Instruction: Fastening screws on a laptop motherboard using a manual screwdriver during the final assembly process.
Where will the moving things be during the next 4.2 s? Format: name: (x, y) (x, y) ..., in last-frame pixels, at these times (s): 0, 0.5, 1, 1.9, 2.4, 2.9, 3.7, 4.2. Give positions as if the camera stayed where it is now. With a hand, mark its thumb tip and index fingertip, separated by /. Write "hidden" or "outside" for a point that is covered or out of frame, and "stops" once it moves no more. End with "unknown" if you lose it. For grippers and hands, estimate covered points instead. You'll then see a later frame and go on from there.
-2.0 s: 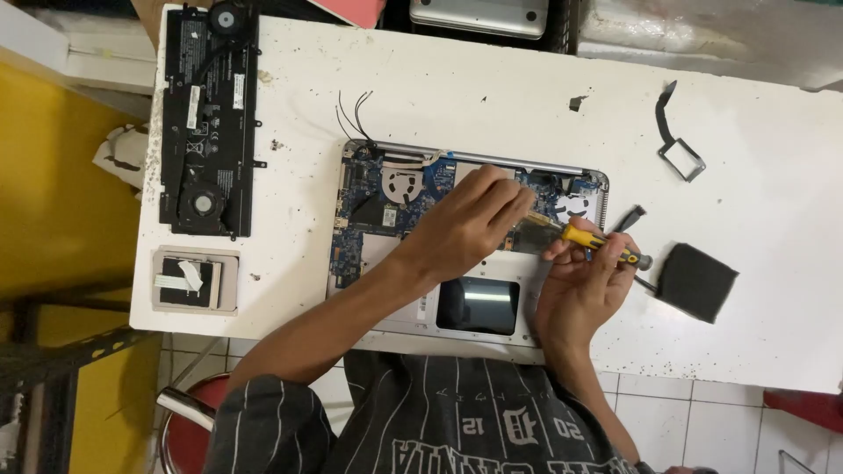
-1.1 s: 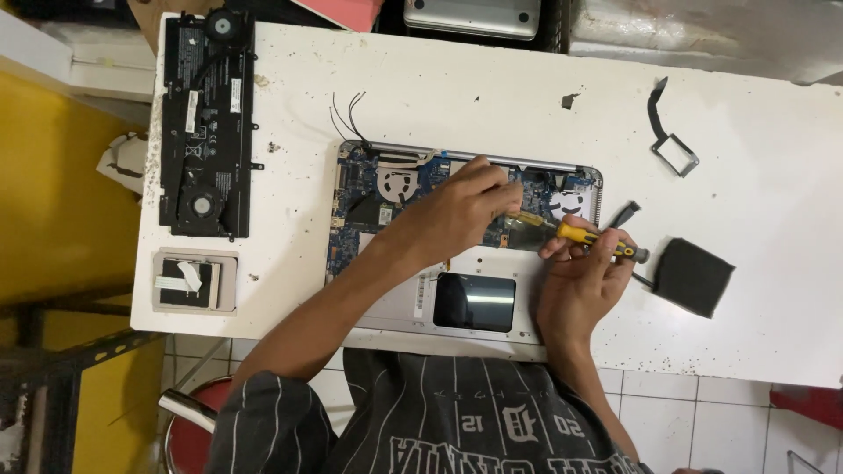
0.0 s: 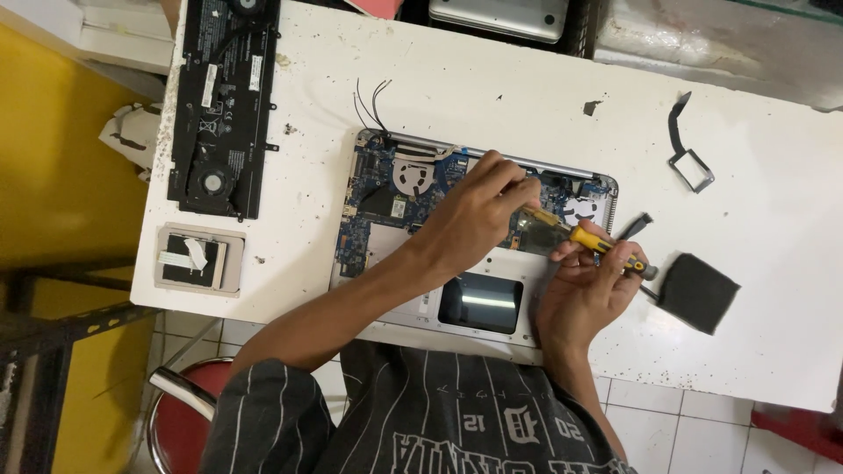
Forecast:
yellow and black screwdriver: (585, 238) (584, 242) (582, 242) (449, 216) (420, 207) (490, 204) (588, 249) (596, 257)
left hand: (529, 197)/(536, 194) (533, 198)/(537, 194) (524, 200)/(526, 205) (193, 143)/(205, 128) (189, 136)/(202, 114) (394, 222)/(381, 175) (515, 239)/(530, 224) (536, 240)/(542, 240)
right hand: (628, 255)/(619, 246) (631, 259)/(621, 250) (628, 255)/(622, 246) (489, 210)/(486, 211) (459, 199)/(457, 201) (537, 204)/(531, 202) (639, 247)/(626, 241) (638, 251)/(633, 250)

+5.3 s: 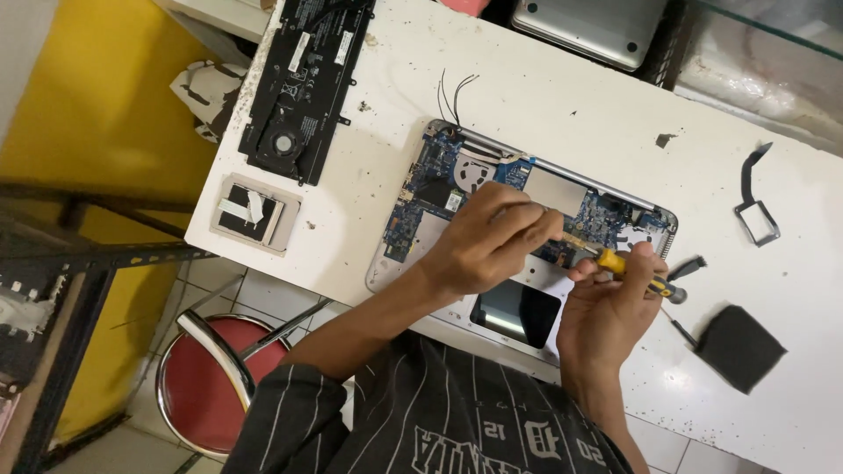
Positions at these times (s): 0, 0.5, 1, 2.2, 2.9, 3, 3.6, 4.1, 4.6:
yellow and black screwdriver: (607, 258) (582, 238) (529, 227) (611, 263) (703, 311) (710, 312) (824, 342) (816, 357) (810, 346)
left hand: (554, 214)/(563, 222) (316, 79)/(321, 89) (294, 91)/(290, 100) (570, 259)/(575, 240) (653, 295)/(637, 300) (657, 292)/(639, 296) (637, 283)/(666, 260) (628, 309)/(641, 295) (619, 274)/(652, 288)
right hand: (645, 254)/(631, 262) (619, 226)/(609, 242) (561, 217)/(553, 227) (665, 282)/(661, 265) (750, 326)/(720, 322) (758, 326)/(727, 325) outside (821, 351)/outside (809, 343)/outside

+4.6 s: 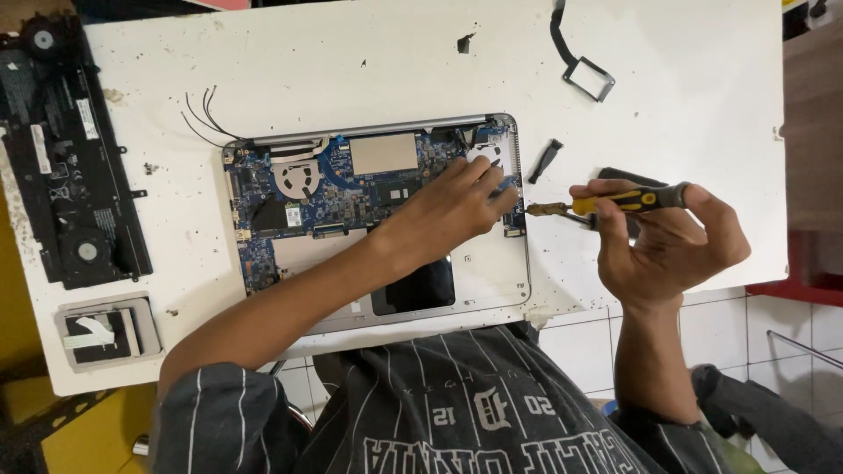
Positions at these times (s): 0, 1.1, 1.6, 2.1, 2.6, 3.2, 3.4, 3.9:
yellow and black screwdriver: (601, 204) (578, 196) (590, 206) (569, 211) (571, 209) (565, 209) (571, 205) (565, 195)
right hand: (607, 198)/(686, 203) (589, 195)/(625, 190) (581, 223)/(627, 206) (600, 218)/(572, 208) (572, 212)/(629, 231) (601, 209)/(575, 205) (578, 227)/(592, 210) (602, 203)/(628, 221)

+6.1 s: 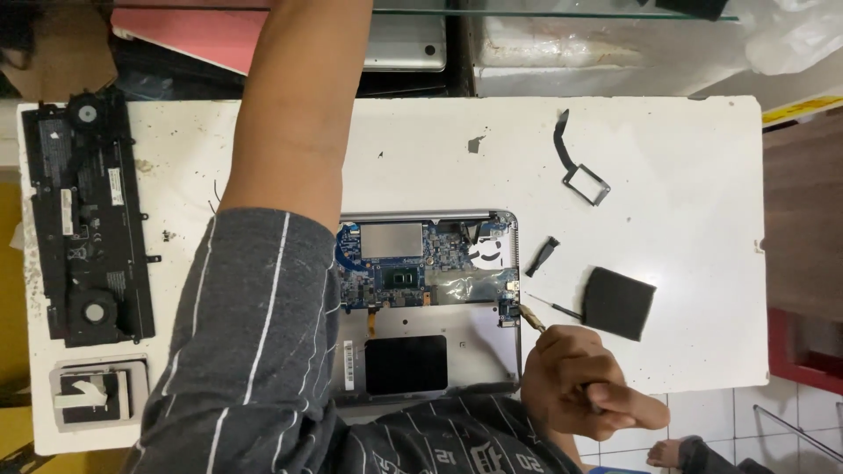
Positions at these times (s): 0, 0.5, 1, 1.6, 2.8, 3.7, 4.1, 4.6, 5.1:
yellow and black screwdriver: (540, 328) (542, 325) (556, 338) (564, 365) (601, 386) (561, 366) (561, 361) (549, 362) (578, 374)
right hand: (628, 427)/(601, 397) (625, 431)/(602, 397) (660, 414)/(624, 388) (658, 411)/(633, 387) (644, 425)/(637, 385) (654, 404)/(620, 379) (658, 403)/(634, 383) (653, 411)/(608, 383) (664, 404)/(623, 377)

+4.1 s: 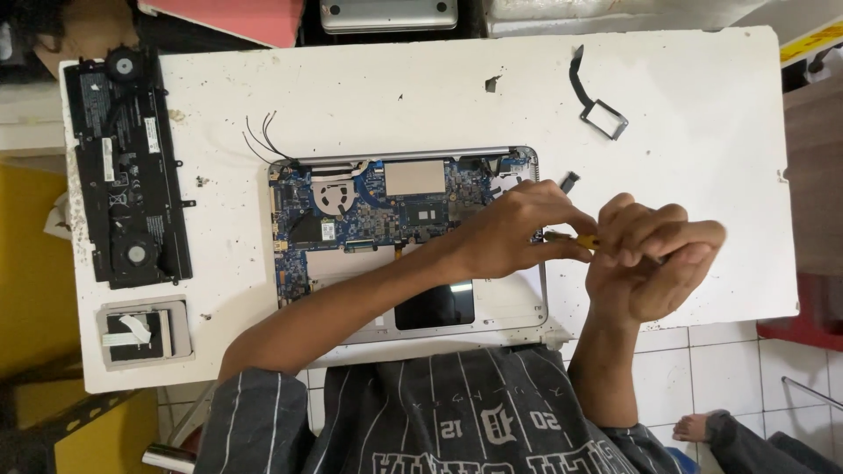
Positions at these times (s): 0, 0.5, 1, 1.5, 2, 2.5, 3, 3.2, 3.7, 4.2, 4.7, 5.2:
yellow and black screwdriver: (591, 242) (580, 246) (610, 247) (614, 238) (607, 240) (603, 240) (601, 239) (606, 240) (608, 234) (610, 231) (617, 231) (617, 224)
left hand: (584, 259)/(597, 237) (576, 258)/(586, 232) (512, 251)/(522, 227) (511, 225)/(521, 219) (512, 224)/(522, 220) (511, 227)/(522, 218) (512, 222)/(523, 216) (513, 224)/(521, 218) (513, 227)/(525, 216) (520, 230)/(528, 218) (520, 229)/(531, 220) (521, 232)/(528, 230)
right hand: (692, 250)/(666, 246) (687, 261)/(640, 251) (697, 255)/(654, 244) (686, 240)/(660, 234) (688, 243)/(658, 233) (687, 242)/(643, 233) (673, 258)/(646, 241) (667, 265)/(658, 240) (703, 233)/(640, 234) (676, 255)/(659, 220) (697, 234)/(659, 218) (696, 221)/(655, 212)

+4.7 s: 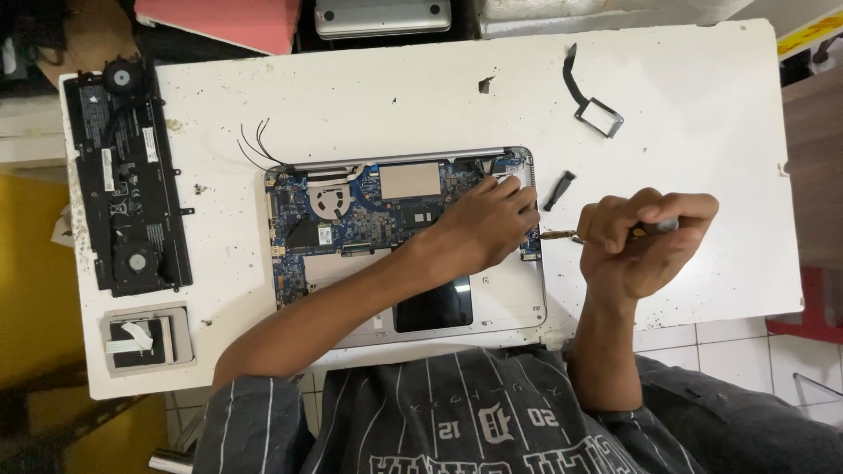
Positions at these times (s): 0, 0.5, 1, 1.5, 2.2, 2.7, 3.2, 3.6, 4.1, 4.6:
yellow and black screwdriver: (609, 232) (609, 224) (600, 232) (609, 232) (626, 240) (637, 250) (629, 248) (649, 252) (640, 250) (628, 245)
left hand: (516, 230)/(527, 221) (517, 234)/(524, 231) (522, 236)/(526, 231) (528, 234)/(526, 230) (518, 236)/(531, 236) (515, 238)/(527, 233) (523, 221)/(520, 231) (514, 225)/(526, 229) (526, 231)/(525, 240) (529, 256)/(520, 243)
right hand: (688, 233)/(651, 218) (687, 221)/(647, 212) (677, 238)/(658, 220) (689, 235)/(650, 224) (757, 243)/(690, 236) (773, 245)/(726, 233) (760, 236)/(716, 231) (780, 245)/(740, 240) (764, 242)/(728, 238) (745, 242)/(714, 236)

